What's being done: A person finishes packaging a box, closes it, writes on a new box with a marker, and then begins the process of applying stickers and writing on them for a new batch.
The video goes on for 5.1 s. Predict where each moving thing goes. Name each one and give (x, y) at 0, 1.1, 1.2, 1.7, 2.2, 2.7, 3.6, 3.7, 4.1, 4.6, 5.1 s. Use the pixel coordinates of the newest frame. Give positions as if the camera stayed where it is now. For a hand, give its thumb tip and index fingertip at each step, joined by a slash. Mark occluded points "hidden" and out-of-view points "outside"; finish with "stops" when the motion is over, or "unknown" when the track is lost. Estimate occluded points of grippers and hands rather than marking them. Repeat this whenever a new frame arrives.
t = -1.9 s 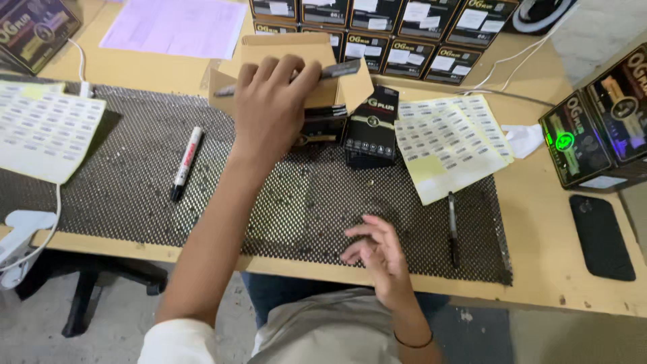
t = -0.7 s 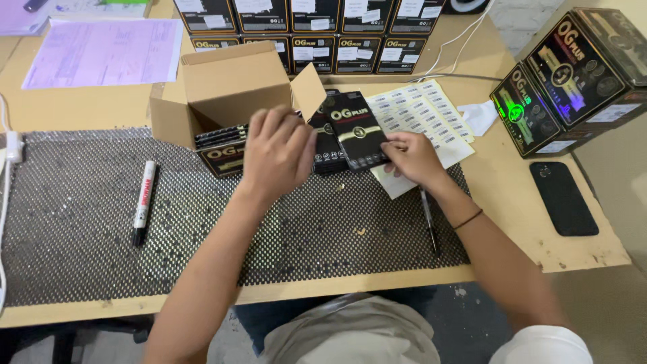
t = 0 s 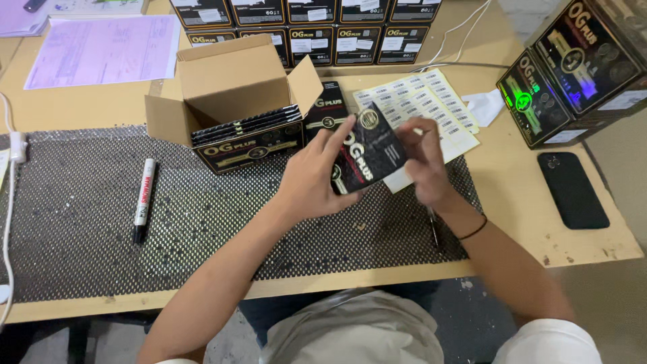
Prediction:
black OG Plus bubble sleeve: (362, 152) (290, 212) stops
phone screen with film and orange flex cable: hidden (379, 182) (369, 194) (342, 205) (336, 204) (324, 205) (338, 215) (338, 215) (332, 214) (333, 213) (321, 205)
left hand: (360, 194)/(350, 117) (355, 240)/(339, 201) (355, 243)/(353, 230) (350, 252)/(332, 234) (343, 259)/(314, 224) (345, 257)/(310, 225) (342, 268)/(317, 236) (343, 267)/(317, 234) (346, 265)/(317, 232) (344, 266)/(316, 233) (341, 256)/(305, 223)
right hand: (406, 162)/(404, 128) (400, 135)/(412, 137) (387, 151)/(392, 151) (353, 191)/(355, 186) (440, 251)/(438, 262) (443, 236)/(441, 239) (440, 240)/(437, 241) (438, 241)/(435, 241) (429, 247)/(427, 245) (430, 245)/(427, 246) (436, 249)/(433, 249)

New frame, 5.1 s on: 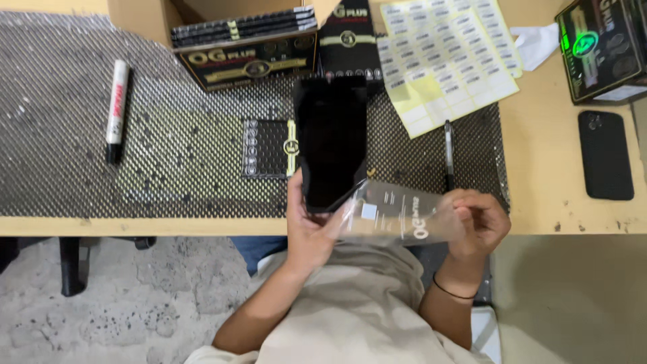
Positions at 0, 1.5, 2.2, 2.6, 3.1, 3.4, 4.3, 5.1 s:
phone screen with film and orange flex cable: (333, 145) (326, 131) (321, 127) (361, 137) (374, 180) (370, 177) (363, 185) (349, 143)
left hand: (349, 204)/(313, 164) (344, 193)/(309, 152) (343, 190)/(307, 151) (360, 194)/(343, 148) (323, 173)/(344, 170) (314, 171)/(332, 174) (303, 174)/(323, 174) (308, 176)/(318, 157)
right hand: (456, 208)/(451, 206) (436, 222)/(433, 218) (433, 208)/(433, 206) (468, 112)/(480, 122) (415, 99)/(415, 114) (431, 109)/(433, 121) (426, 127)/(427, 134) (417, 110)/(421, 122)

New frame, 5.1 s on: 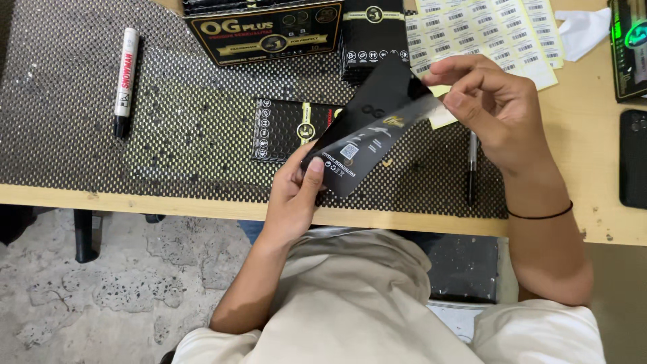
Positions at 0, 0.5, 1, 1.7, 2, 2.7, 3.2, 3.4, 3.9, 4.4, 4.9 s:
phone screen with film and orange flex cable: (366, 126) (362, 115) (356, 120) (357, 120) (351, 119) (355, 122) (361, 132) (359, 132) (401, 171) (370, 132) (366, 115)
left hand: (320, 160)/(332, 139) (337, 181)/(327, 141) (333, 173)/(318, 129) (336, 173)/(321, 136) (325, 168)/(312, 130) (329, 177)/(320, 141) (328, 180)/(322, 145) (326, 177)/(318, 145) (351, 199)/(369, 161) (348, 174)/(361, 156) (350, 167)/(358, 145)
right hand: (446, 93)/(449, 107) (453, 103)/(449, 99) (453, 97)/(452, 106) (465, 74)/(462, 86) (362, 181)/(350, 176) (385, 143)/(367, 142) (436, 92)/(419, 80) (473, 87)/(448, 58) (449, 136)/(458, 123) (422, 123)/(428, 66) (385, 143)/(387, 154)

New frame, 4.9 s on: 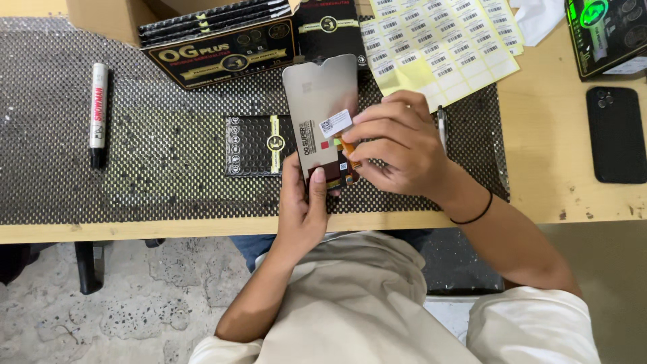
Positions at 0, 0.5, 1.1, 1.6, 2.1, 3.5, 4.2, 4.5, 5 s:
phone screen with film and orange flex cable: (323, 123) (326, 138) (304, 137) (313, 136) (289, 129) (365, 110) (362, 114) (360, 118) (352, 114)
left hand: (316, 175)/(322, 152) (320, 174)/(337, 147) (311, 177)/(316, 149) (321, 176)/(311, 146) (303, 173)/(309, 153) (376, 214)/(369, 198) (340, 213)/(349, 237) (355, 212)/(365, 219) (366, 210)/(360, 198)
right hand: (344, 148)/(348, 159) (333, 172)/(336, 175) (353, 146)/(345, 112) (336, 150)/(335, 153) (335, 192)/(332, 196) (395, 145)/(385, 155) (392, 148)/(391, 163) (388, 150)/(384, 161) (383, 149)/(373, 156)

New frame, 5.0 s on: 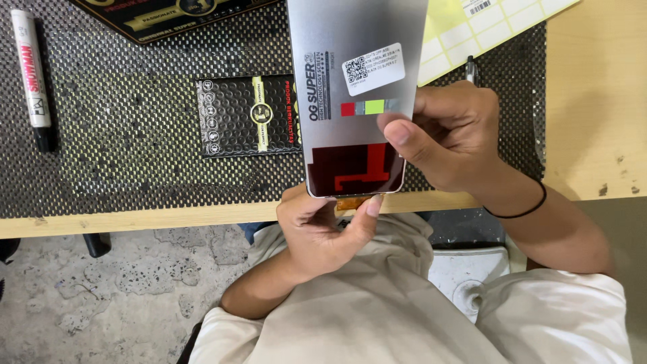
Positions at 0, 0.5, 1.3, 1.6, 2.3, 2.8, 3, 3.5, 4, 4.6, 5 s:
phone screen with film and orange flex cable: (357, 76) (356, 63) (378, 32) (370, 37) (385, 32) (344, 73) (332, 117) (323, 122) (296, 102) (288, 114) (289, 119)
left hand: (374, 203)/(367, 189) (369, 195)/(365, 193) (363, 246)/(367, 233) (381, 294)/(383, 275) (406, 321)/(404, 293) (385, 196)/(391, 202) (370, 189)/(375, 198) (381, 216)/(379, 203) (297, 161)/(203, 121) (289, 151)/(279, 118) (287, 150)/(282, 120)
right hand: (398, 126)/(384, 132) (397, 117)/(381, 122) (405, 53)/(430, 97) (404, 49)/(428, 96) (415, 53)/(438, 100) (376, 106)/(378, 134) (360, 131)/(350, 150) (372, 125)/(341, 143) (337, 135)/(339, 147) (327, 145)/(321, 127) (331, 142)/(325, 128)

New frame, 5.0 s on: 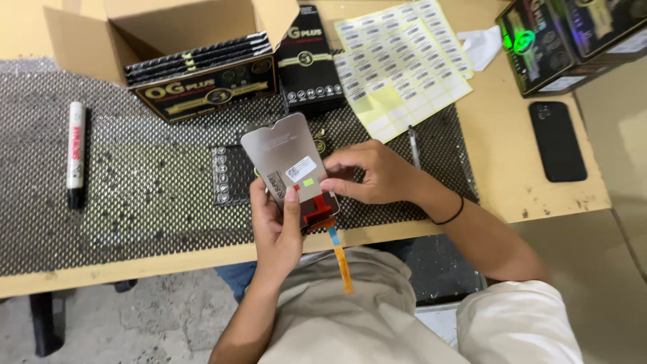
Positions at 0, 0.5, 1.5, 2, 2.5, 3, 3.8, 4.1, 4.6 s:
phone screen with film and orange flex cable: (289, 170) (295, 176) (295, 174) (295, 175) (288, 178) (293, 178) (301, 191) (324, 200) (293, 195)
black and clear pen: (416, 154) (416, 154) (416, 154) (416, 154) (416, 154) (416, 154) (416, 154) (416, 154) (411, 176)
white barcode sticker: hidden hidden (413, 79) (417, 72) (415, 81) (316, 195) (305, 180) (331, 191) (295, 184)
left hand: (288, 192)/(283, 172) (293, 197)/(289, 178) (291, 197)/(286, 180) (292, 197)/(287, 182) (285, 200)/(283, 185) (316, 205)/(291, 186) (314, 206)/(295, 190) (330, 220)/(313, 201) (315, 206)/(287, 176)
right hand: (321, 184)/(316, 174) (401, 119)/(403, 94) (404, 81)/(413, 68) (410, 77)/(415, 62) (421, 78)/(426, 75) (317, 195)/(327, 179) (303, 176)/(339, 136) (325, 188)/(336, 171) (415, 196)/(419, 175)

